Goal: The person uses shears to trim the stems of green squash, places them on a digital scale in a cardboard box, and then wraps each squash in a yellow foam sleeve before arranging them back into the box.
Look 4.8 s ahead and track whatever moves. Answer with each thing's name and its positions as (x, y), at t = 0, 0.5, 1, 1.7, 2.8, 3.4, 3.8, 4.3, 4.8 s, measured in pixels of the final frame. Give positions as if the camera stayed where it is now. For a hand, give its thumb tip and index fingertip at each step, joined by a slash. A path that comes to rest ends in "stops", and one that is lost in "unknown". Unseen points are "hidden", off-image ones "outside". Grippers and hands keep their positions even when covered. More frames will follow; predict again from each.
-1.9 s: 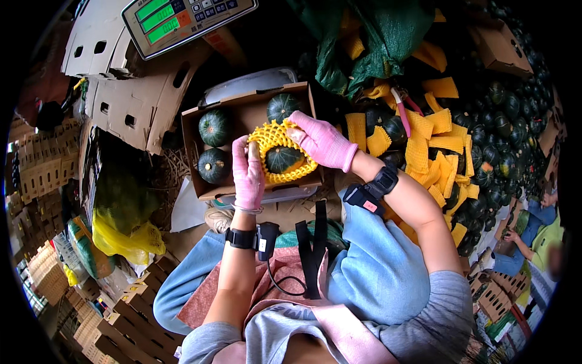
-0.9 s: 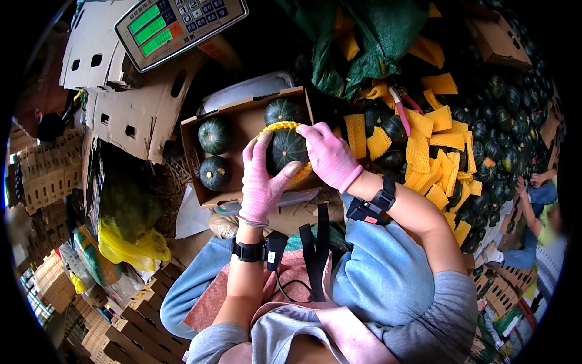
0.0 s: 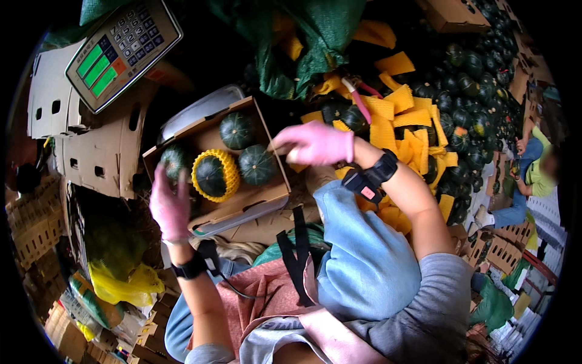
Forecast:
green squash: (176, 162) (207, 139) (242, 137) (242, 137) (242, 137) (242, 137) (242, 137) (259, 169) (257, 171)
yellow foam sleeve: (313, 120) (313, 120) (316, 128) (334, 134) (321, 160) (309, 194) (242, 143) (254, 163) (255, 170)
left hand: (192, 174)/(172, 163) (231, 149)/(194, 126) (235, 180)/(226, 168) (320, 161)/(312, 157) (304, 166)/(301, 162) (269, 179)/(293, 178) (222, 154)/(220, 144) (223, 162)/(227, 159) (257, 172)/(226, 160)
right hand: (299, 154)/(276, 147) (323, 155)/(314, 144) (317, 147)/(319, 143) (332, 150)/(333, 147) (306, 165)/(299, 154) (329, 166)/(309, 178) (254, 123)/(254, 117) (259, 137)/(260, 135) (270, 148)/(269, 138)

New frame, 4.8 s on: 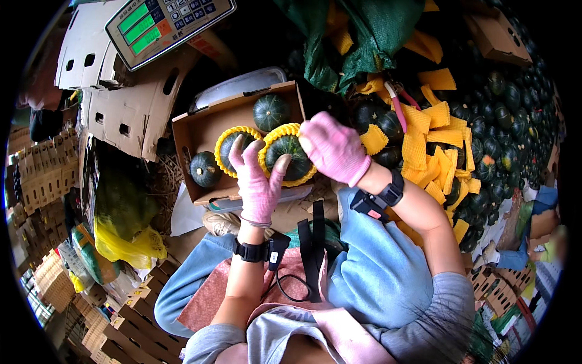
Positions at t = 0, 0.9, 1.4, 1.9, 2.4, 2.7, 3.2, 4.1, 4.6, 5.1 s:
green squash: (287, 157) (183, 140) (206, 138) (200, 137) stops
small green squash with orange patch: (206, 169) (206, 169) (206, 169) (208, 179) (216, 160) (272, 125) (290, 122) stops
yellow foam sleeve: (287, 155) (177, 139) (203, 137) stops
yellow foam sleeve: hidden hidden hidden hidden (414, 176) (407, 178) (445, 184) (361, 215) (322, 247) (321, 259)
left hand: (286, 158)/(258, 139) (199, 172)/(190, 167) (199, 177)/(199, 172) (221, 188)/(198, 166) (203, 165)/(210, 137) (260, 122)/(268, 111) (413, 191)/(399, 185) (318, 212)/(318, 195) (287, 244)/(303, 215) (310, 294)/(324, 275)
right hand: (305, 136)/(306, 126) (186, 166)/(165, 123) (204, 159)/(197, 121) (329, 122)/(336, 107) (414, 152)/(421, 148) (403, 162)/(415, 165) (457, 198)/(464, 202) (362, 233)/(400, 234) (338, 262)/(322, 247) (324, 245)/(329, 232)

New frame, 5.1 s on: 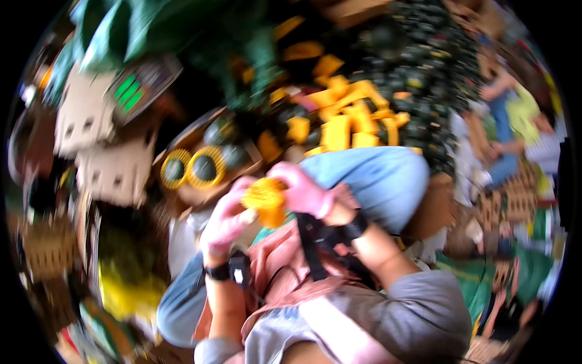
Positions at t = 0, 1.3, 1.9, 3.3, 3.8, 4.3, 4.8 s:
small green squash with orange patch: (221, 132) (220, 159) (224, 164) (172, 208) (184, 207) (185, 206) (180, 203)
yellow foam sleeve: (266, 200) (221, 158) (225, 164) (172, 212) (184, 210) (184, 207) (180, 202)
left hand: (256, 213)/(266, 201) (204, 155)/(206, 156) (207, 163)/(195, 159) (189, 225)/(176, 228) (190, 227)/(183, 221) (188, 222)/(180, 221) (219, 206)/(218, 199)
right hand: (265, 193)/(265, 184) (225, 143)/(229, 141) (238, 149)/(238, 142) (194, 211)/(163, 206) (197, 207)/(176, 215) (192, 214)/(184, 219) (233, 196)/(229, 189)

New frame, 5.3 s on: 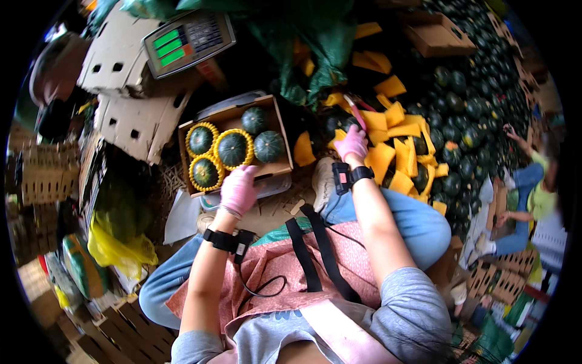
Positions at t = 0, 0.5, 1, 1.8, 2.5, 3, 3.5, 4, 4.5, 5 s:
green squash: (256, 120) (256, 120) (256, 120) (256, 120) (251, 127) (227, 153) (234, 148) (231, 149) (257, 111) (257, 130)
yellow foam sleeve: (340, 138) (280, 177) (275, 175) (288, 209) (252, 131) (228, 151) (235, 150) (231, 151) (253, 109) (254, 131)
left hand: (260, 180)/(256, 172) (288, 181)/(288, 177) (262, 181)/(266, 173) (277, 224)/(281, 217) (244, 116)/(245, 118) (211, 145)/(210, 143) (212, 139)/(207, 135) (230, 167)/(219, 135) (249, 140)/(242, 127) (244, 148)/(233, 135)
right hand: (339, 141)/(354, 128) (287, 202)/(283, 175) (296, 177)/(290, 161) (293, 195)/(290, 190) (260, 117)/(262, 121) (234, 135)/(238, 131) (249, 118)/(256, 116) (246, 149)/(241, 133) (247, 127)/(257, 93) (254, 141)/(252, 115)

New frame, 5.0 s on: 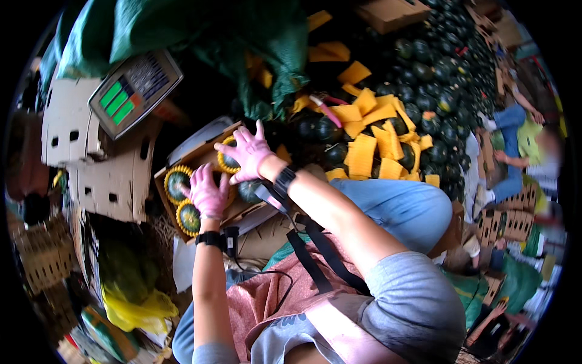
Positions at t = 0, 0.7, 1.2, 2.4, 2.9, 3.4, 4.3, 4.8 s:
green squash: (251, 189) (250, 192) (236, 145) (239, 145) (239, 145) (239, 145) (239, 145) (238, 151)
yellow foam sleeve: (361, 156) (351, 154) (319, 142) (261, 207) (259, 203) (255, 222) (265, 199) (236, 148)
left hand: (226, 176)/(210, 164) (267, 191)/(240, 159) (252, 154)/(238, 130) (244, 204)/(238, 186) (247, 203)/(239, 195) (253, 230)/(256, 214) (241, 196)/(255, 193) (215, 144)/(218, 142)
right hand: (235, 167)/(225, 140) (345, 151)/(353, 150) (314, 148)/(329, 144) (281, 203)/(263, 190) (258, 199)/(248, 186) (261, 209)/(258, 202) (281, 164)/(270, 168) (247, 134)/(250, 130)

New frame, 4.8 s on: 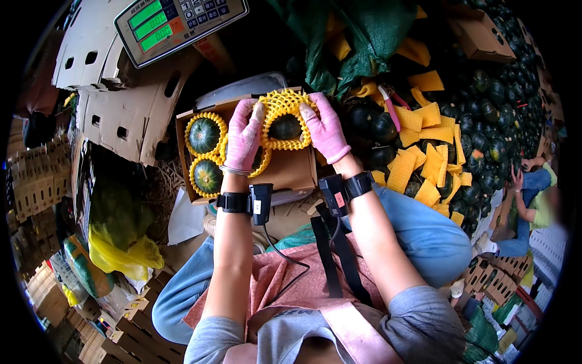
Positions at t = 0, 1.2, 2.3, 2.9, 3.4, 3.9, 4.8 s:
green squash: (286, 123) (281, 121) (287, 158) (292, 160) stops
yellow foam sleeve: (286, 119) (279, 120) (284, 158) (292, 159) stops
yellow foam sleeve: (401, 170) (401, 170) (401, 170) (410, 166) (304, 226) (294, 227) (247, 183)
left hand: (261, 107)/(265, 105) (284, 149)/(268, 97) (284, 197)/(278, 178) (299, 193)/(292, 196) (294, 224)/(293, 222) (263, 211)/(280, 201) (233, 178)/(200, 147)
right hand: (301, 106)/(305, 102) (299, 123)/(301, 99) (278, 169)/(280, 135) (396, 166)/(407, 163) (293, 236)/(298, 207) (315, 209)/(301, 195) (255, 188)/(251, 171)

